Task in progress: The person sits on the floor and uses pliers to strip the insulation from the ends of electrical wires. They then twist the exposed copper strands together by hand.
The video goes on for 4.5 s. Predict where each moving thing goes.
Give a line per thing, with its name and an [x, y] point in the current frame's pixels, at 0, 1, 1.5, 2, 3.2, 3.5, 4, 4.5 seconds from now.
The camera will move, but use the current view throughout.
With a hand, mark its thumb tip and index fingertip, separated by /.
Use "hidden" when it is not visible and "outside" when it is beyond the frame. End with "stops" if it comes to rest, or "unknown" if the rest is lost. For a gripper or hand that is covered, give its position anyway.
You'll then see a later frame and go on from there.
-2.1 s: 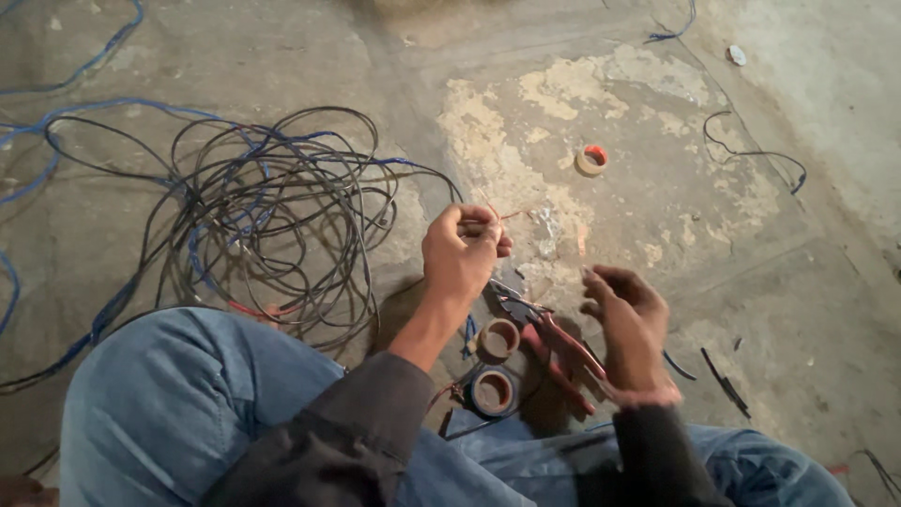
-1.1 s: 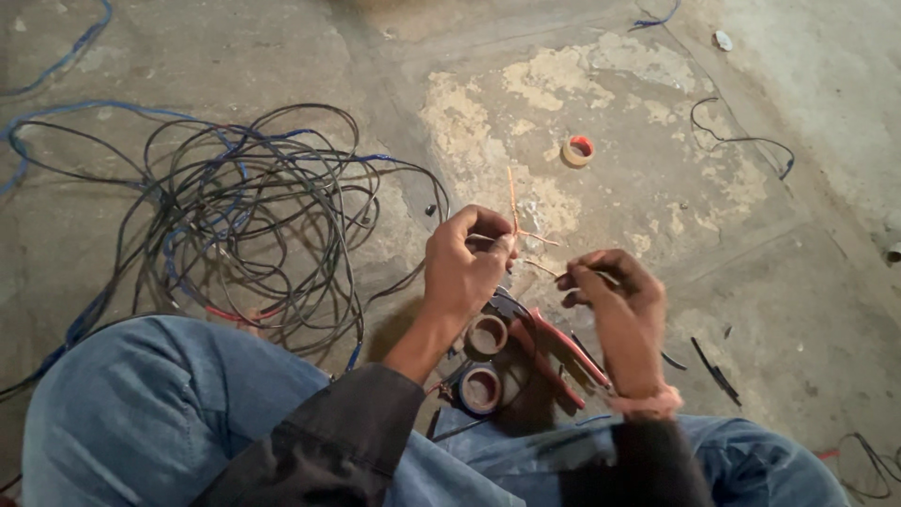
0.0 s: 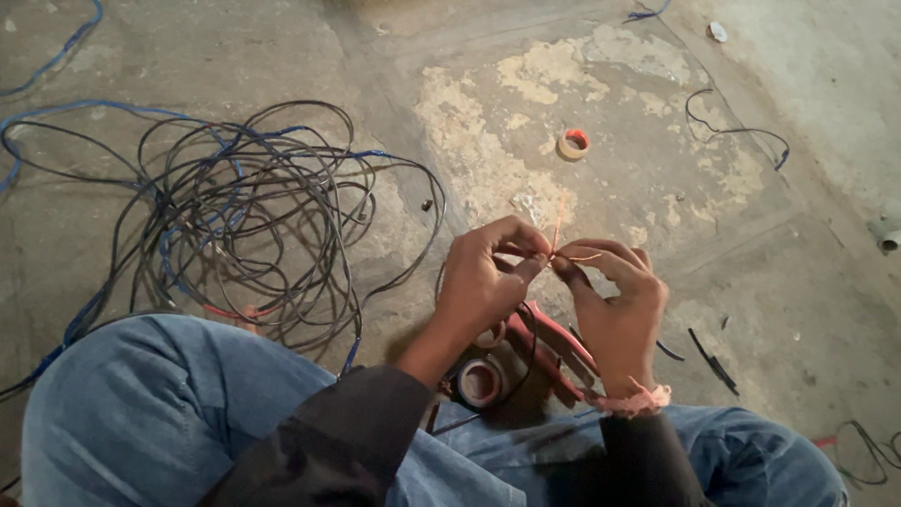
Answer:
black wires with stripped copper ends: [549, 255] [558, 256] [545, 274] [533, 259] [528, 261] [536, 272] [529, 277] [543, 309]
left hand: [542, 258]/[543, 250] [550, 257]/[554, 245] [541, 296]/[528, 257] [508, 264]/[509, 243] [501, 267]/[495, 256] [513, 282]/[506, 265] [518, 288]/[522, 268] [537, 318]/[554, 289]
right hand: [564, 265]/[564, 251] [574, 255]/[574, 256] [561, 281]/[551, 272] [559, 278]/[555, 246] [572, 258]/[580, 237] [558, 281]/[552, 244] [554, 291]/[543, 270] [560, 310]/[541, 308]

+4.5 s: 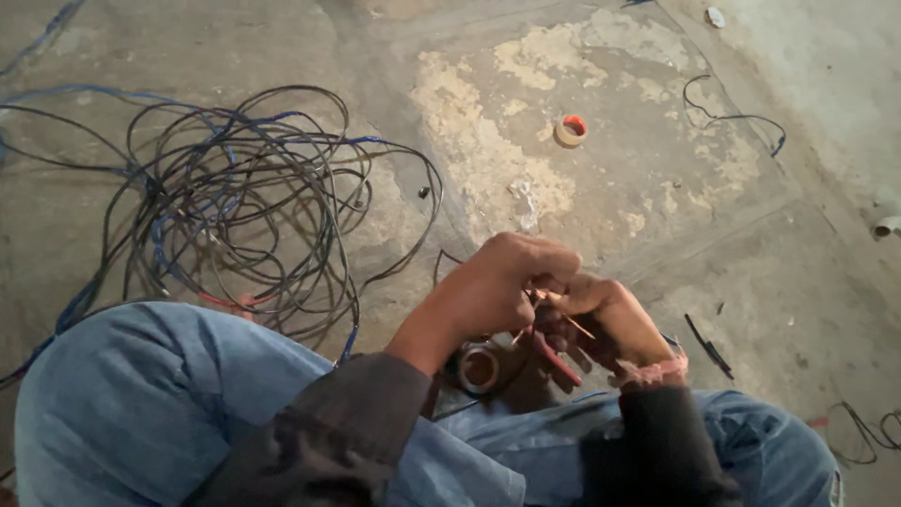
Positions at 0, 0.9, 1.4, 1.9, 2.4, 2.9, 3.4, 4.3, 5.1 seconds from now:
black wires with stripped copper ends: [539, 294] [531, 276] [530, 255] [525, 239] [547, 242] [552, 244] [549, 251] [550, 249] [555, 237]
left hand: [533, 302]/[550, 273] [537, 278]/[509, 251] [526, 265]/[515, 247] [506, 251]/[495, 234] [527, 262]/[518, 247] [538, 236]/[548, 226] [539, 217]/[531, 277] [531, 249]/[536, 242] [536, 233]/[539, 230]
right hand: [555, 295]/[537, 294] [558, 295]/[548, 276] [560, 250]/[539, 266] [541, 268]/[546, 224] [548, 244]/[542, 252] [570, 241]/[561, 258] [569, 247]/[565, 257] [574, 239]/[560, 258] [579, 232]/[567, 241]

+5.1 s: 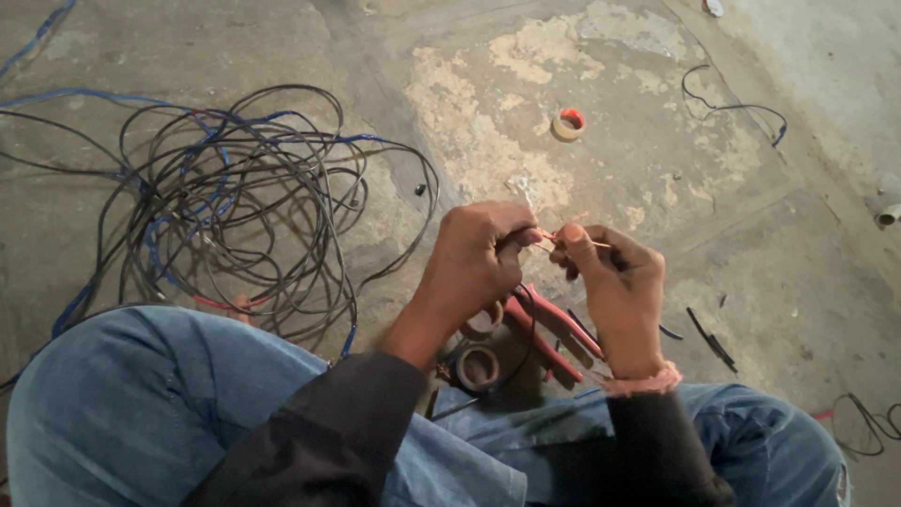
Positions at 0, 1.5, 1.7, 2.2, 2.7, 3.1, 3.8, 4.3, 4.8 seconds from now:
left hand: [527, 233]/[529, 229] [509, 256]/[526, 237] [502, 249]/[524, 232] [515, 235]/[532, 225] [516, 235]/[531, 228] [517, 237]/[534, 226] [517, 254]/[535, 241] [511, 238]/[530, 226] [512, 236]/[527, 224]
right hand: [570, 231]/[559, 240] [554, 248]/[554, 251] [556, 247]/[555, 244] [562, 249]/[571, 225] [552, 254]/[564, 224] [545, 243]/[562, 253] [558, 256]/[548, 256] [590, 254]/[584, 214] [546, 257]/[555, 238]

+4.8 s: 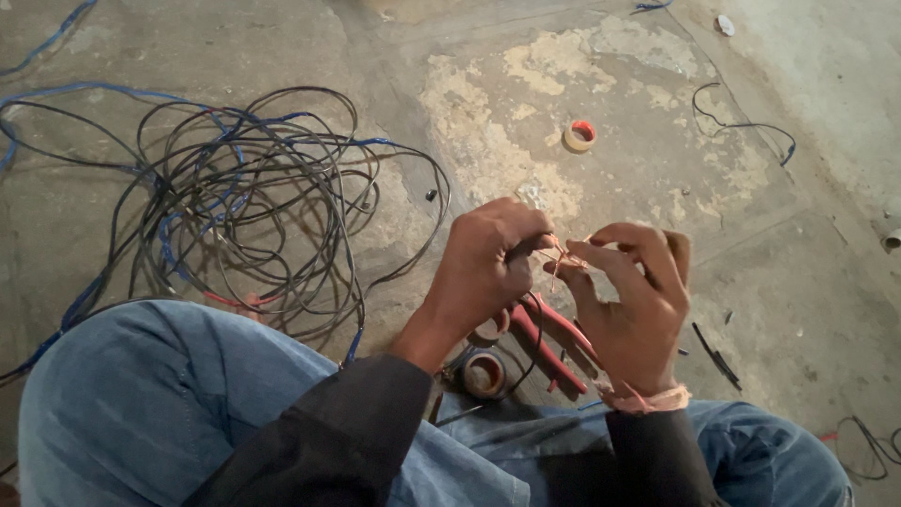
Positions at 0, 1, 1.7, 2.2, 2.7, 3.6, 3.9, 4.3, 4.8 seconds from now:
black wires with stripped copper ends: [558, 246] [557, 239] [554, 236] [554, 237] [547, 255] [546, 243] [548, 238] [556, 240] [551, 223]
left hand: [529, 244]/[545, 232] [528, 239]/[543, 236] [526, 231]/[535, 223] [522, 234]/[536, 228] [527, 255]/[536, 245] [518, 247]/[530, 235] [515, 238]/[533, 223] [514, 249]/[540, 226] [533, 216]/[531, 215]
right hand: [563, 265]/[573, 247] [570, 249]/[562, 246] [604, 242]/[562, 239] [582, 260]/[582, 232] [563, 273]/[566, 264] [566, 266]/[561, 242] [565, 258]/[566, 250] [588, 253]/[576, 268] [563, 255]/[560, 259]

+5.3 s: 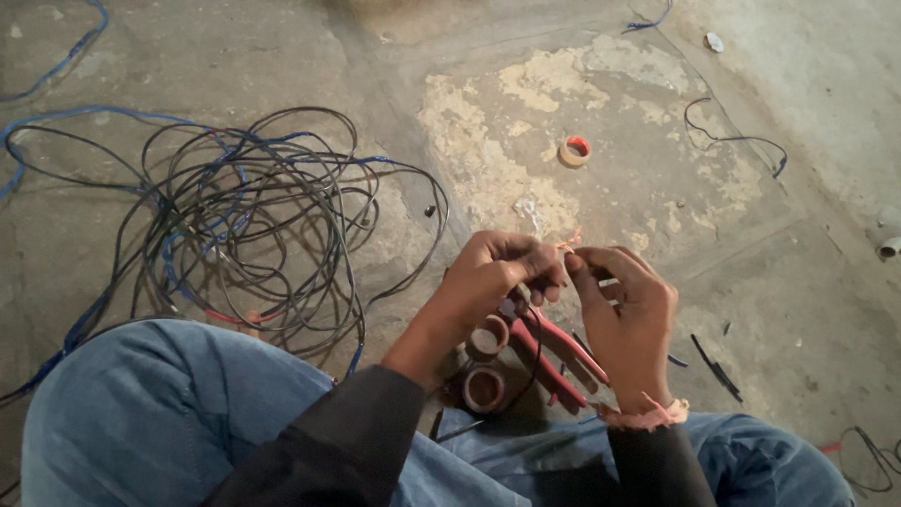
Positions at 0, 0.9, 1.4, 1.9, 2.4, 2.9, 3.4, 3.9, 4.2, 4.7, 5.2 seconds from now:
black wires with stripped copper ends: [562, 246] [555, 260] [559, 252] [561, 261] [563, 262] [555, 254] [552, 250] [554, 250] [543, 240] stops
left hand: [549, 256]/[550, 281] [552, 276]/[544, 266] [549, 255]/[553, 274] [548, 262]/[556, 277] [547, 267]/[555, 258] [527, 258]/[545, 248] [532, 260]/[544, 252] [519, 263]/[543, 248] [501, 252]/[529, 233] [512, 257]/[537, 243] [514, 256]/[532, 245]
right hand: [573, 261]/[574, 257] [597, 264]/[577, 287] [602, 275]/[587, 248] [585, 264]/[590, 256] [589, 266]/[575, 278] [584, 265]/[569, 269] [566, 261]/[577, 250] [583, 256]/[583, 278] [568, 269]/[571, 250] [568, 264]/[570, 272] [579, 270]/[583, 242]

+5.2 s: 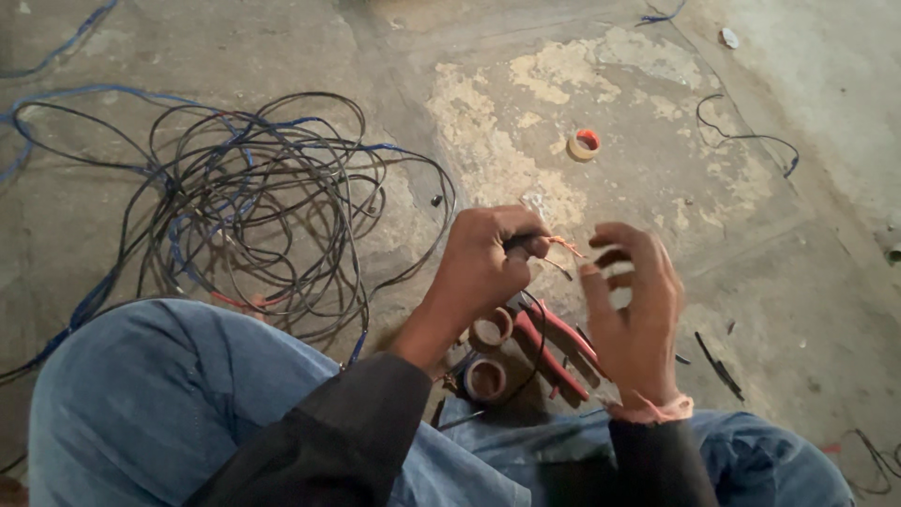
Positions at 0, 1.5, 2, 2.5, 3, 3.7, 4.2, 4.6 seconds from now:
black wires with stripped copper ends: [556, 241] [562, 258] [548, 258] [546, 265] [546, 263] [543, 260] [542, 250] [551, 252]
left hand: [525, 249]/[543, 238] [550, 257]/[554, 266] [535, 259]/[528, 250] [536, 267]/[530, 264] [537, 248]/[537, 278] [517, 249]/[536, 239] [527, 234]/[524, 266] [530, 238]/[538, 241]
right hand: [590, 265]/[595, 237] [582, 259]/[580, 247] [572, 255]/[564, 261] [563, 269]/[563, 271] [564, 269]/[564, 258] [551, 270]/[541, 280] [564, 268]/[571, 255] [587, 260]/[579, 291]

